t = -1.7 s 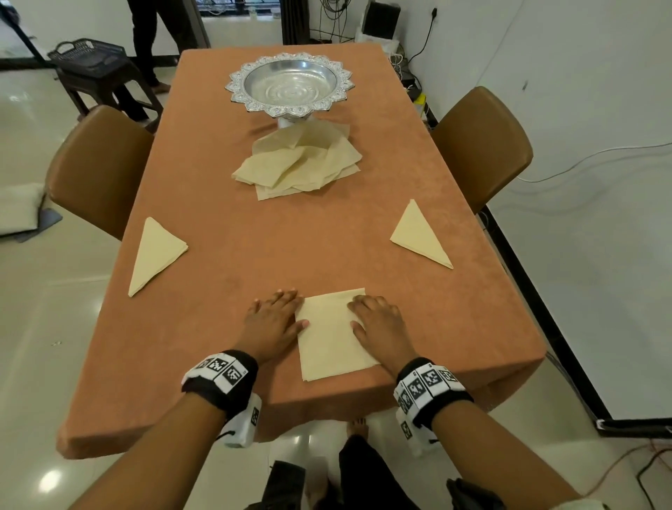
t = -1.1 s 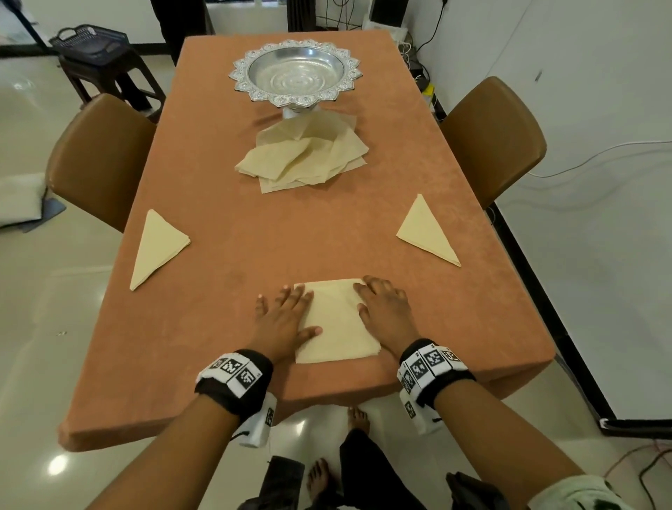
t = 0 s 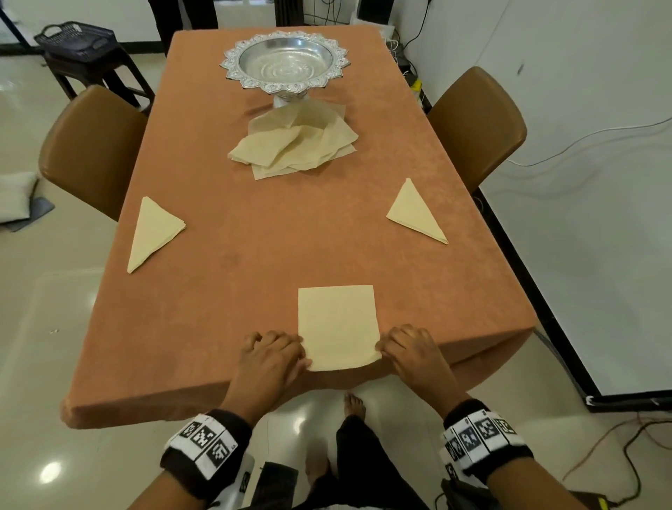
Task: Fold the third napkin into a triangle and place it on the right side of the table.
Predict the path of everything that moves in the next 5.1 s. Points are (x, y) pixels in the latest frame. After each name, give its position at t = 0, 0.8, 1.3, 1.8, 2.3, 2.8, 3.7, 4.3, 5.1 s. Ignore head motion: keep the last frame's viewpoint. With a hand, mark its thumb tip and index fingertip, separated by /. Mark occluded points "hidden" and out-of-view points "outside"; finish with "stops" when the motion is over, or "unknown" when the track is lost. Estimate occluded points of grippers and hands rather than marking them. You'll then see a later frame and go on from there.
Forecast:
cream napkin folded from square to triangle: (338, 327) (334, 323) (338, 323) (336, 323) (338, 323) (341, 321) (341, 305) (338, 289) (344, 311)
left hand: (306, 361)/(298, 362) (308, 317)/(306, 290) (310, 292)/(298, 267) (304, 300)/(292, 274) (284, 289)/(276, 274) (301, 288)/(299, 287) (295, 296)/(291, 299) (289, 317)/(293, 305) (303, 342)/(300, 332)
right hand: (393, 353)/(380, 349) (350, 298)/(363, 269) (360, 305)/(368, 277) (360, 305)/(369, 278) (370, 290)/(373, 273) (364, 274)/(361, 270) (345, 265)/(341, 260) (360, 340)/(358, 336) (361, 331)/(361, 336)

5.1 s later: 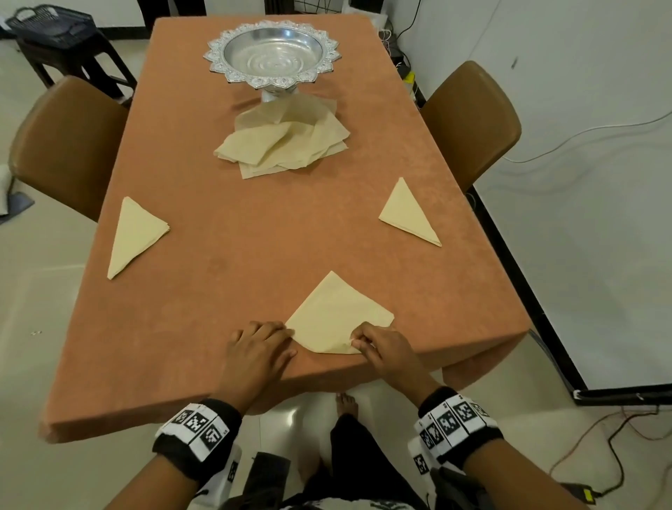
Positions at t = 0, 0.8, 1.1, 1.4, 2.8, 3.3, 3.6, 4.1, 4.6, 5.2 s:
cream napkin folded from square to triangle: (336, 318) (333, 304) (332, 300) (332, 302) (340, 301) (338, 302) (334, 303) (336, 303) (337, 302) (295, 283)
left hand: (293, 351)/(290, 340) (288, 319)/(287, 323) (287, 311)/(283, 312) (286, 314)/(283, 314) (308, 298)/(294, 272) (297, 306)/(289, 278) (295, 308)/(284, 280) (295, 308)/(285, 282) (305, 316)/(300, 311) (253, 287)/(252, 278)
right hand: (353, 340)/(353, 344) (354, 292)/(354, 286) (350, 287)/(351, 280) (350, 288)/(352, 276) (378, 309)/(388, 280) (378, 306)/(388, 278) (321, 305)/(320, 279) (349, 310)/(359, 279) (375, 305)/(376, 296) (331, 300)/(335, 289)

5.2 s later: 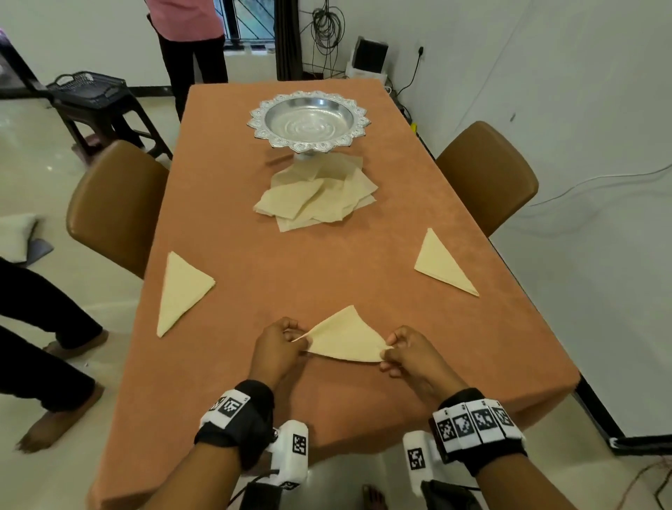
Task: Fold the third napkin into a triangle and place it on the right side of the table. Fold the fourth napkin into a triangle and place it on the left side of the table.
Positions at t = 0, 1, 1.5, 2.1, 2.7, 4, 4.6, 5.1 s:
cream napkin folded from square to triangle: (346, 339) (192, 221) (208, 178) (202, 181) (201, 180) stops
left hand: (305, 343)/(305, 335) (168, 202)/(168, 199) (197, 158)/(201, 156) (197, 166)/(198, 162) (197, 163)/(200, 161) (276, 206)/(270, 207) (202, 270)/(213, 258) (165, 366)/(162, 346)
right hand: (383, 355)/(387, 345) (196, 249)/(195, 246) (201, 193)/(200, 193) (195, 196)/(193, 195) (193, 195)/(193, 194) (293, 250)/(297, 248) (273, 289)/(285, 278) (209, 332)/(209, 325)

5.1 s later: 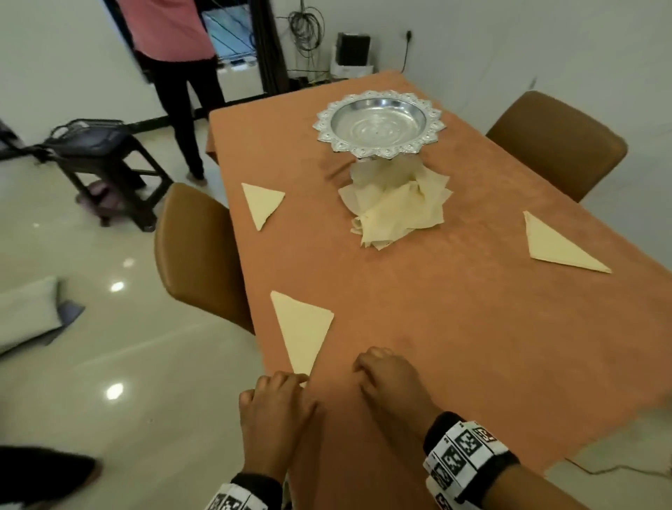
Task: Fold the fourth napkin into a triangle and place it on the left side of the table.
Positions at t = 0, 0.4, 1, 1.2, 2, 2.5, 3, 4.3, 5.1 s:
cream triangular folded napkin: (300, 327) (302, 327) (307, 348) (306, 346) (301, 352) (303, 355) (272, 351) stops
cream triangular folded napkin: (554, 247) (554, 247) (554, 247) (554, 247) (554, 247) (554, 247) (548, 249) (572, 254) (571, 255)
left hand: (320, 417)/(310, 396) (304, 389)/(304, 383) (315, 397)/(314, 403) (312, 401)/(313, 408) (301, 371)/(279, 326) (315, 345)/(274, 295) (501, 311)/(464, 283) (510, 311)/(470, 283) (508, 312)/(469, 284)
right hand: (359, 371)/(351, 362) (388, 413)/(377, 380) (384, 411)/(371, 370) (389, 418)/(374, 373) (338, 331)/(338, 330) (357, 326)/(362, 318) (610, 258)/(606, 259) (589, 247)/(592, 231) (580, 259)/(565, 236)

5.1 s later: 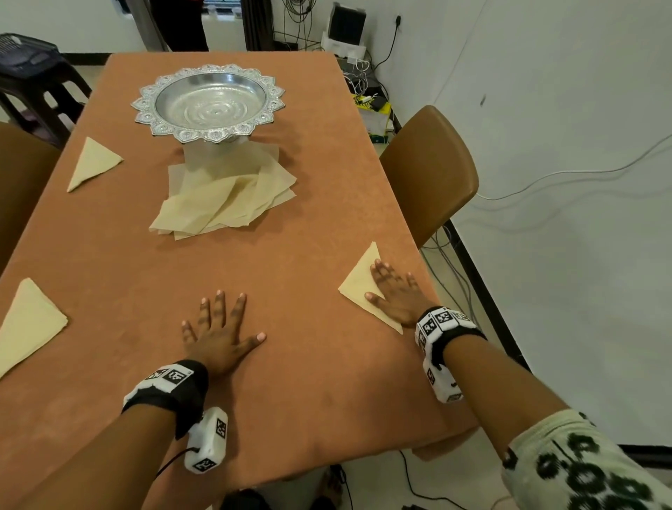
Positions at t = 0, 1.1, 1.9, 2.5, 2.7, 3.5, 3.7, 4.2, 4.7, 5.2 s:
thin unfolded cream napkin: hidden (215, 188) (179, 172) (169, 161) (176, 170) (223, 316) (234, 353) (243, 353) (257, 420) (258, 404)
left hand: (263, 334)/(243, 295) (171, 217)/(153, 218) (139, 191)/(142, 183) (134, 161)/(137, 166) (129, 168)/(136, 167) (167, 377)/(182, 367) (161, 461)/(180, 446) (222, 398)/(218, 349) (203, 356)/(207, 329) (193, 333)/(182, 329)
right hand: (368, 294)/(373, 266) (229, 200)/(226, 191) (178, 174)/(184, 174) (191, 177)/(190, 167) (206, 193)/(205, 185) (264, 363)/(261, 365) (244, 443)/(264, 428) (279, 368)/(282, 351) (292, 329)/(285, 323) (293, 310)/(290, 305)

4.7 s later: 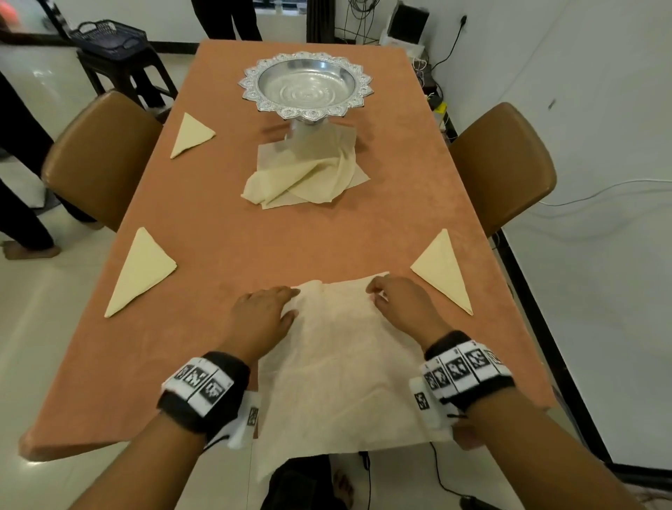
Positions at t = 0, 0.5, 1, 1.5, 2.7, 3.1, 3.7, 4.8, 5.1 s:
thin unfolded cream napkin: (341, 370) (336, 360) (320, 309) (326, 312) (326, 356) (327, 351) (330, 351) (331, 348) (333, 356)
left hand: (298, 307)/(299, 286) (281, 290)/(274, 285) (294, 287)/(295, 265) (299, 373)/(294, 331) (271, 418)/(270, 398) (316, 295)/(307, 273) (319, 334)/(310, 304) (320, 310)/(312, 285) (263, 282)/(248, 263)
right hand: (376, 294)/(367, 290) (370, 281)/(366, 277) (351, 271)/(347, 251) (354, 359)/(356, 319) (401, 392)/(396, 375) (324, 295)/(330, 268) (322, 344)/(331, 310) (328, 312)/(336, 283) (388, 287)/(404, 267)

